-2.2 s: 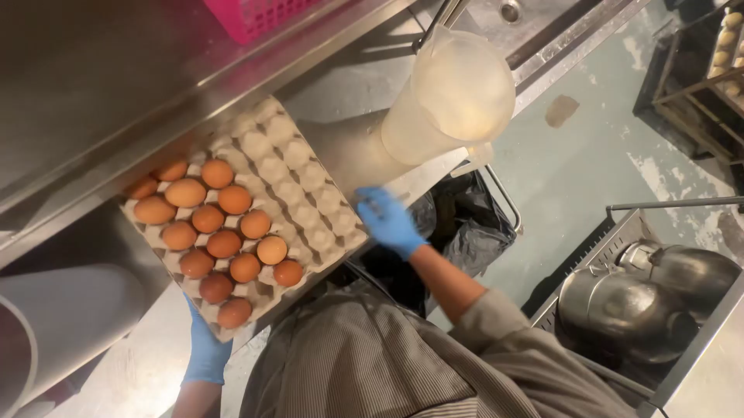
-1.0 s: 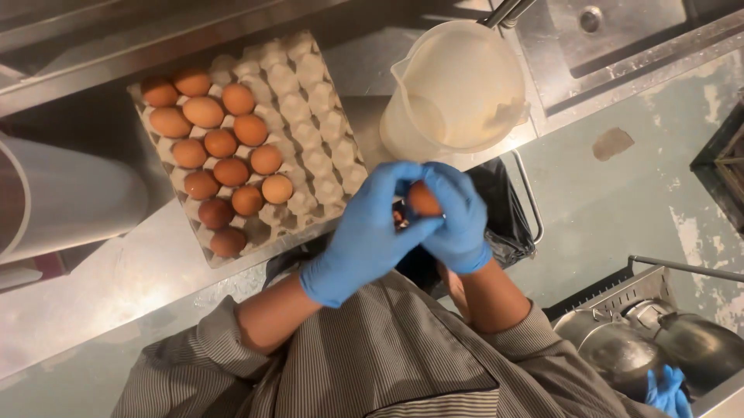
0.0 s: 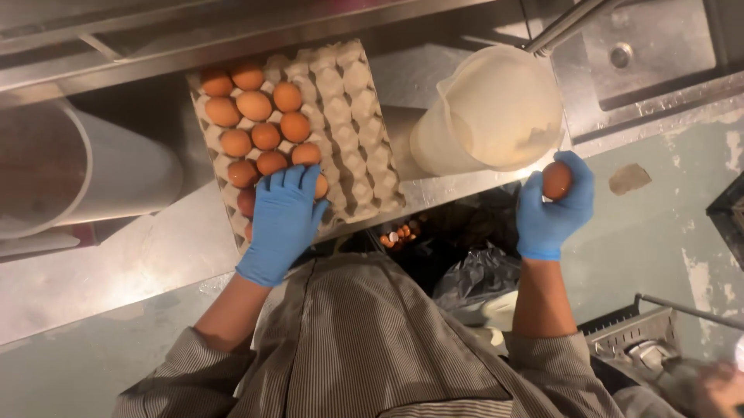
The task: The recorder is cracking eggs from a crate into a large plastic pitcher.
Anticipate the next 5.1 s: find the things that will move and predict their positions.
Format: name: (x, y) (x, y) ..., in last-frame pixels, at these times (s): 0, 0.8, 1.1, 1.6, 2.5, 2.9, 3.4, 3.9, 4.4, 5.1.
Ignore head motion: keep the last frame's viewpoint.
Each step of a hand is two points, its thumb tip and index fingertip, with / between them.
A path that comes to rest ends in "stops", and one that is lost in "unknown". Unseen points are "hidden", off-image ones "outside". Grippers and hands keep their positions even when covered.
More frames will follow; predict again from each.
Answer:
brown egg: (557, 180) (534, 136) (534, 114) hidden hidden hidden hidden hidden hidden hidden
light brown egg: (319, 186) (319, 186) (314, 183) (529, 168) (533, 188) (510, 133) (428, 254) hidden hidden hidden
brown egg: (306, 156) (306, 156) (306, 156) (306, 156) (306, 156) (306, 154) (442, 185) (533, 178) (539, 171) (548, 191)
brown egg: (295, 127) (295, 127) (295, 127) (295, 127) (295, 127) (295, 127) (295, 127) (295, 127) (295, 127) (310, 141)
left hand: (324, 201)/(314, 164) (324, 201)/(317, 166) (319, 197)/(312, 164) (507, 191)/(497, 142) (298, 168)/(294, 145) (305, 171)/(300, 143) (448, 207)/(438, 168) (303, 139)/(289, 117) (296, 141)/(285, 112) (325, 164)/(297, 126)
right hand: (538, 175)/(559, 159) (515, 135)/(536, 117) (517, 115)/(536, 101) (507, 173)/(546, 146) (509, 185)/(541, 172) (496, 135)/(510, 120) (441, 218)/(469, 159) (511, 175)/(537, 160) (515, 168)/(544, 151) (533, 182)/(564, 156)

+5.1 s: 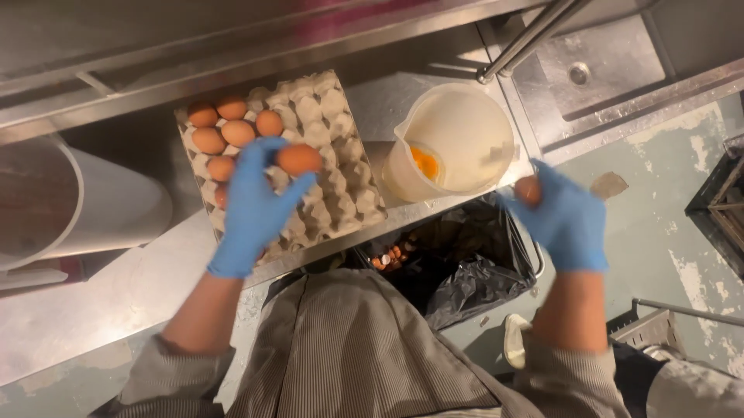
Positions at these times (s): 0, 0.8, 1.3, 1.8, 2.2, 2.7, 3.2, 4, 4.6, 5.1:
brown egg: (299, 159) (514, 173) (538, 174) hidden hidden hidden hidden hidden hidden hidden
brown egg: (269, 123) (269, 123) (267, 121) (499, 195) (520, 172) (544, 165) hidden hidden hidden hidden
brown egg: (275, 210) (275, 210) (275, 210) (275, 210) (275, 210) (276, 203) (480, 200) (521, 154) hidden hidden
brown egg: (264, 183) (264, 183) (264, 183) (264, 183) (264, 183) (264, 183) (264, 183) (265, 178) (491, 189) (501, 151)
left hand: (313, 178)/(285, 144) (278, 132)/(273, 94) (279, 138)/(263, 104) (414, 228)/(401, 188) (296, 237)/(280, 208) (285, 219)/(272, 191) (412, 231)/(399, 192) (271, 193)/(259, 170) (397, 213)/(387, 170) (260, 168)/(253, 148)
right hand: (512, 182)/(537, 156) (492, 172)/(516, 152) (528, 166)/(541, 152) (478, 191)/(498, 170) (497, 170)/(525, 154) (523, 157)/(543, 145) (450, 200)/(468, 173) (499, 149)/(519, 134) (465, 186)/(483, 163) (484, 147)/(509, 131)

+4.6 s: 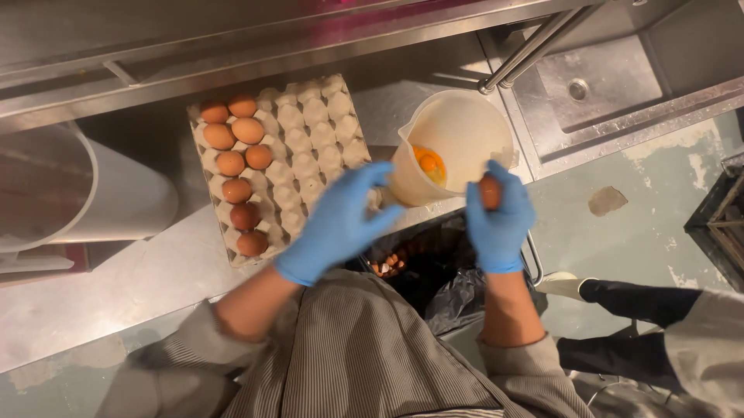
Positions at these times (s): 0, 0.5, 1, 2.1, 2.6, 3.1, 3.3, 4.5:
brown egg: (489, 192) (500, 155) (516, 204) hidden hidden hidden hidden hidden
brown egg: (258, 157) (264, 158) (277, 162) (487, 148) (487, 231) hidden hidden hidden
light brown egg: (248, 130) (248, 130) (248, 130) (263, 133) (327, 153) (503, 203) (518, 187) hidden
brown egg: (214, 113) (214, 113) (214, 113) (214, 113) (214, 113) (214, 113) (267, 129) (501, 203)
left hand: (396, 212)/(387, 169) (262, 167)/(256, 147) (285, 177)/(265, 145) (253, 139)/(249, 124) (333, 175)/(320, 140) (316, 150)/(299, 118) (249, 139)/(234, 117) (323, 218)/(314, 191)
right hand: (464, 188)/(481, 166) (482, 151)/(507, 136) (492, 204)/(534, 167) (469, 144)/(490, 131) (481, 221)/(522, 179) (486, 198)/(506, 183) (498, 180)/(523, 166) (481, 197)/(500, 179)

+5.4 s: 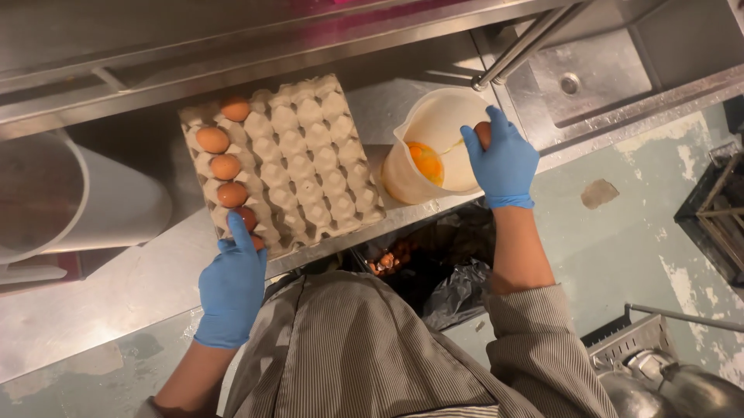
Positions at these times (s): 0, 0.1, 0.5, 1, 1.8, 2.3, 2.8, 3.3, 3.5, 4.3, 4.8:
brown egg: (484, 135) (503, 136) (454, 230) hidden hidden hidden hidden hidden hidden hidden hidden
brown egg: (256, 243) (258, 241) (314, 213) (493, 187) (483, 150) (557, 182) hidden hidden hidden hidden hidden
dark brown egg: (243, 218) (243, 218) (243, 218) (243, 218) (243, 218) (250, 220) (438, 205) (517, 183) (508, 190) (501, 184) (523, 153)
left hand: (266, 254)/(231, 216) (256, 248)/(230, 218) (313, 230)/(305, 196) (292, 218)/(268, 200) (259, 232)/(237, 220) (258, 228)/(236, 217) (404, 229)/(393, 188) (247, 218)/(231, 189) (250, 218)/(231, 187) (247, 215)/(223, 190) (251, 201)/(224, 178)
right hand: (465, 128)/(488, 112) (484, 129)/(512, 108) (468, 206)/(511, 159) (481, 183)/(497, 165) (465, 147)/(486, 134) (543, 170)/(563, 152) (422, 209)/(438, 179) (499, 177)/(519, 161) (494, 185)/(507, 168) (484, 180)/(501, 163) (510, 145)/(522, 140)

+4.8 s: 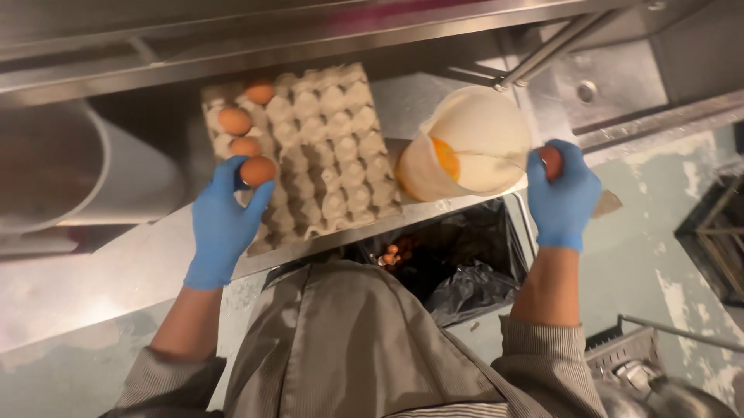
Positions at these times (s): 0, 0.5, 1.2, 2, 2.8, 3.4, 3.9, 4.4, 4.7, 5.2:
brown egg: (257, 171) (471, 203) (509, 157) hidden hidden hidden hidden hidden hidden hidden
brown egg: (244, 147) (244, 147) (253, 154) (481, 213) (526, 193) (549, 212) hidden hidden hidden hidden
brown egg: (259, 93) (259, 93) (259, 93) (259, 93) (278, 99) (275, 149) (502, 201) (517, 159) (571, 173) hidden
light brown egg: (235, 121) (235, 121) (235, 121) (235, 121) (235, 121) (235, 121) (235, 121) (248, 121) (241, 116) (480, 205)
left hand: (271, 184)/(245, 158) (441, 224)/(433, 193) (255, 167)/(246, 137) (458, 229)/(460, 193) (280, 108)/(278, 93) (288, 164)/(266, 135) (390, 195)/(382, 159) (249, 131)/(238, 107) (254, 134)/(236, 107) (448, 236)/(442, 187)
right hand: (535, 153)/(547, 149) (453, 207)/(473, 180) (490, 151)/(511, 140) (458, 209)/(484, 186) (504, 188)/(526, 170) (520, 209)/(558, 184) (477, 194)/(501, 177) (500, 151)/(520, 141) (542, 165)/(567, 153) (460, 206)/(486, 184)

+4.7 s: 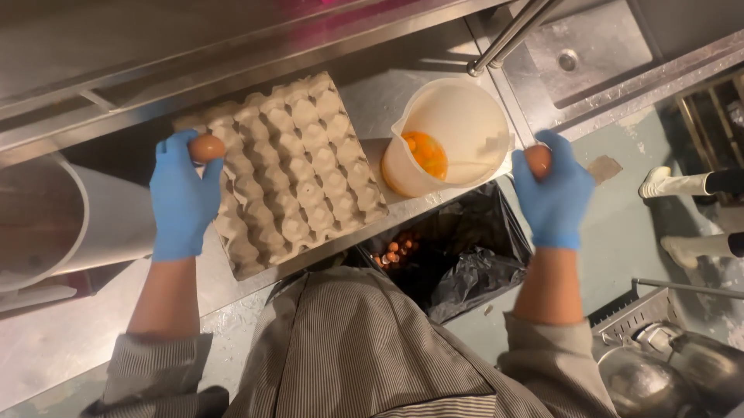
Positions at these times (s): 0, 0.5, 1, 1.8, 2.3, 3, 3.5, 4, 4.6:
cardboard egg tray: (282, 174) (282, 174) (304, 189) outside (128, 19) stops
light brown egg: (206, 147) (452, 205) (513, 181) (491, 222) hidden hidden hidden hidden hidden
brown egg: hidden hidden hidden (348, 225) (348, 225) (453, 209) (506, 168) (533, 161) hidden
brown egg: hidden hidden hidden (364, 167) (364, 167) (364, 167) (364, 167) (359, 169) (480, 184)
left hand: (221, 163)/(199, 140) (418, 241)/(407, 192) (295, 248)/(298, 214) outside (303, 167)/(285, 94) (445, 226)/(436, 167) (367, 194)/(360, 165) (368, 187)/(358, 161) (378, 177)/(366, 149)
right hand: (510, 154)/(534, 139) (432, 207)/(453, 182) (486, 175)/(517, 162) (484, 214)/(514, 201) (504, 193)/(516, 182) (430, 212)/(460, 181) (485, 166)/(511, 149) (509, 159)/(535, 144) (465, 178)/(482, 159)

